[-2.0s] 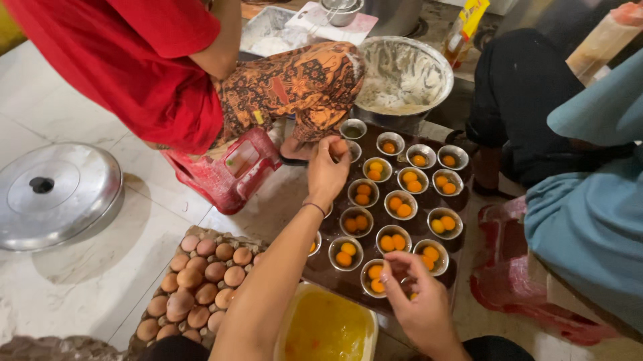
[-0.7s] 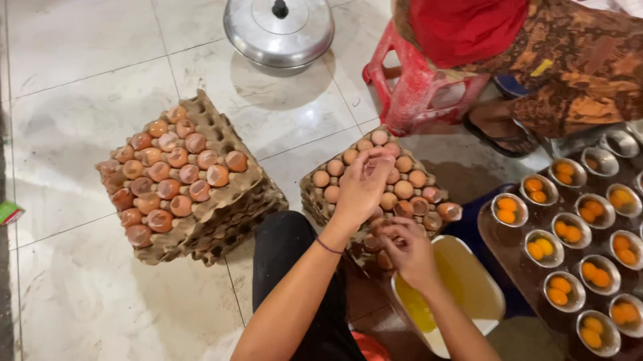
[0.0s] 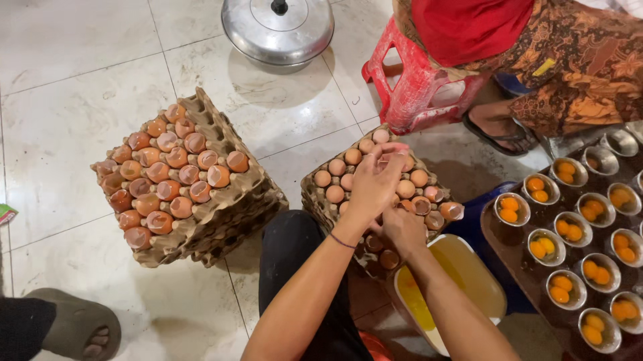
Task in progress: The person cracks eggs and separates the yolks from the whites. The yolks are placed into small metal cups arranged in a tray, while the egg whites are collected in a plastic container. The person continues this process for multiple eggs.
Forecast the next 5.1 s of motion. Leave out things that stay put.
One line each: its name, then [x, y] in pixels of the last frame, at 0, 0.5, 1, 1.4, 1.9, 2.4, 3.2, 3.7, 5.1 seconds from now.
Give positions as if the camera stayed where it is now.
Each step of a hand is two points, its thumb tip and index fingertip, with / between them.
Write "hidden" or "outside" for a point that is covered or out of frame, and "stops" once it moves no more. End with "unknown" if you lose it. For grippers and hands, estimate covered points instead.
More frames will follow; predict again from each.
brown egg: [387, 223] [434, 251] [503, 329] [504, 337] [515, 324] [560, 303] [512, 278] [508, 277] [549, 297]
left hand: [405, 153]/[405, 143] [447, 187]/[450, 182] [536, 318]/[534, 318] [556, 335]/[550, 335] [552, 311]/[550, 311] [564, 309]/[560, 293] [523, 288]/[520, 272] [519, 286]/[515, 270] [559, 301]/[552, 290]
right hand: [370, 219]/[388, 223] [438, 265]/[443, 238] [492, 336]/[504, 314] [489, 339]/[490, 328] [504, 325]/[513, 312] [569, 316]/[558, 288] [511, 289]/[518, 269] [511, 287]/[517, 269] [567, 309]/[570, 297]

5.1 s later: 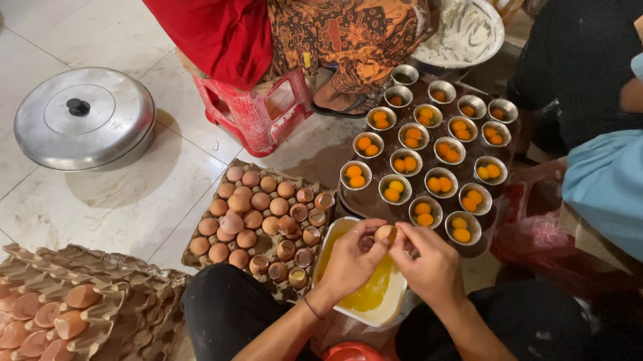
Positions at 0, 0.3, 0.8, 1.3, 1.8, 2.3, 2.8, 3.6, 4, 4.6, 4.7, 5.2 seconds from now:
brown egg: [386, 236] [386, 232] [375, 226] [367, 218] [369, 221] [363, 215] [370, 216] [406, 201] [407, 157] [397, 86] [398, 83] [403, 69]
small eggshell cap: hidden [415, 231] [396, 245] [392, 248] [389, 249] [384, 253] [392, 251] [419, 188] [434, 154] [437, 154] stops
left hand: [390, 236]/[388, 227] [379, 234]/[384, 223] [377, 231]/[375, 215] [368, 223]/[364, 208] [374, 227]/[368, 210] [368, 222]/[359, 206] [368, 222]/[364, 209] [406, 204]/[402, 193] [406, 157]/[400, 153] [399, 92]/[394, 81] [402, 86]/[396, 75] [407, 71]/[399, 62]
right hand: [400, 237]/[398, 226] [415, 229]/[406, 223] [396, 244]/[389, 213] [395, 247]/[384, 219] [388, 248]/[386, 212] [384, 251]/[379, 217] [395, 248]/[392, 231] [427, 184]/[426, 183] [444, 158]/[442, 155] [447, 156]/[444, 154] stops

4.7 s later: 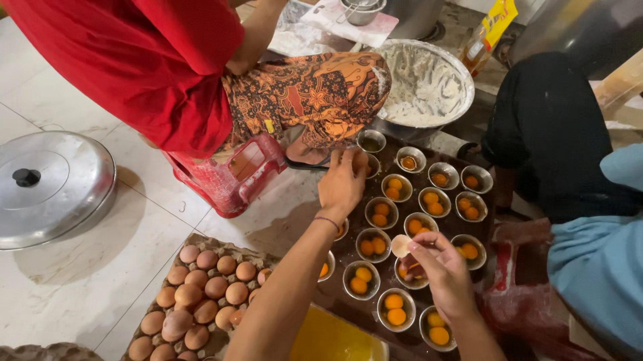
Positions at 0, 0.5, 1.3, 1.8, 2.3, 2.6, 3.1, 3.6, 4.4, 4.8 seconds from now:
brown egg: [360, 160] [363, 147] [315, 348] [218, 346] [234, 322] [247, 309] hidden hidden hidden hidden
brown egg: hidden hidden hidden hidden hidden hidden hidden hidden [239, 324] [274, 348]
small eggshell cap: [401, 246] [404, 245] [326, 353] hidden hidden hidden hidden hidden hidden hidden
left hand: [364, 165]/[358, 151] [367, 151]/[359, 139] [303, 347]/[313, 329] [133, 349]/[141, 331] [125, 356]/[137, 337] [127, 353]/[139, 333] [168, 341]/[175, 326] [161, 340]/[171, 327] [158, 336]/[168, 321] [218, 349]/[231, 334]
right hand: [411, 249]/[409, 247] [414, 250]/[410, 248] outside/[324, 352] [214, 358]/[214, 349] [228, 322]/[236, 312] [241, 317]/[248, 309] [239, 318]/[247, 314] outside/[232, 351] [218, 340]/[233, 322] outside/[270, 329]

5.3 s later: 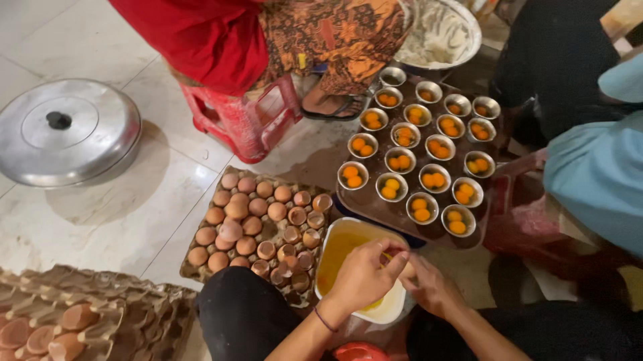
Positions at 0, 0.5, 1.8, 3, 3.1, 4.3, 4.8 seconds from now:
brown egg: [406, 268] [410, 268] [406, 242] [382, 234] [381, 235] [376, 233] [373, 232]
left hand: [404, 256]/[404, 254] [414, 247]/[415, 245] [405, 255]/[408, 262] [386, 247]/[377, 218] [384, 246]/[377, 218] [380, 241]/[372, 218] [375, 239]/[371, 218]
right hand: [404, 281]/[400, 255] [404, 280]/[411, 255] [414, 238]/[392, 238] [391, 242]/[389, 226] [390, 242]/[387, 227] [384, 233]/[379, 226] [385, 233]/[379, 226]

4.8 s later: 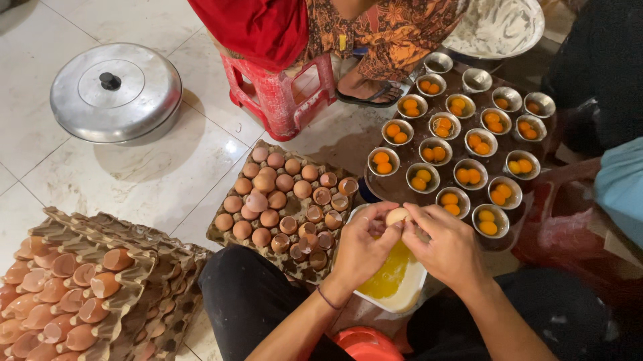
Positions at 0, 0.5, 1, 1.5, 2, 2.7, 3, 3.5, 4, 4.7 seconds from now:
brown egg: [398, 218] [398, 216] [382, 212] [382, 216] [382, 215] [383, 215] [389, 214] [395, 214] [400, 212] [435, 198]
small eggshell piece: hidden hidden hidden hidden hidden hidden hidden hidden [426, 225] [471, 186]
left hand: [399, 224]/[398, 203] [394, 219]/[396, 202] [385, 210]/[382, 197] [388, 212]/[383, 208] [389, 211]/[382, 207] [386, 211]/[383, 207] [385, 207]/[389, 208] [391, 205]/[394, 208] [394, 206]/[399, 201] [432, 194]/[431, 184]
right hand: [410, 220]/[405, 212] [418, 216]/[407, 208] [425, 227]/[416, 208] [408, 237]/[403, 205] [403, 242]/[398, 208] [400, 245]/[400, 203] [403, 245]/[402, 202] [408, 244]/[409, 201] [425, 230]/[429, 220] [478, 185]/[477, 175]

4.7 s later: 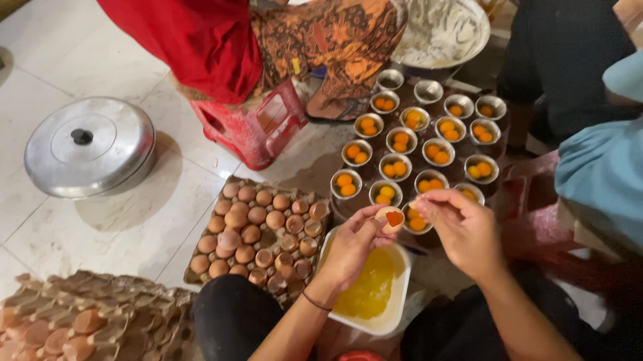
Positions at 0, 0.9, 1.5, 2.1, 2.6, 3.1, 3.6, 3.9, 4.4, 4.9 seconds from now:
brown egg: [390, 220] [417, 95] [425, 80] [392, 163] [319, 232] [265, 233] [268, 235] [270, 237] stops
brown egg: [275, 220] [275, 220] [275, 220] [275, 220] [275, 220] [275, 220] [284, 210] [283, 211] [374, 278] [417, 295]
small eggshell piece: [416, 207] [452, 113] [459, 106] [404, 155] hidden hidden hidden hidden hidden hidden
left hand: [383, 217]/[386, 205] [424, 88]/[410, 87] [424, 64]/[415, 78] [388, 155]/[383, 155] [309, 226]/[313, 224] [200, 236]/[199, 229] [235, 225]/[238, 216] [253, 229]/[256, 221] [332, 253]/[338, 256] [420, 271]/[422, 276]
right hand: [421, 205]/[420, 196] [460, 113]/[458, 111] [464, 109]/[462, 107] [409, 156]/[407, 154] [328, 237]/[324, 233] [262, 236]/[265, 232] [269, 220]/[282, 216] [285, 223]/[276, 205] [367, 287]/[364, 269] [406, 299]/[416, 268]

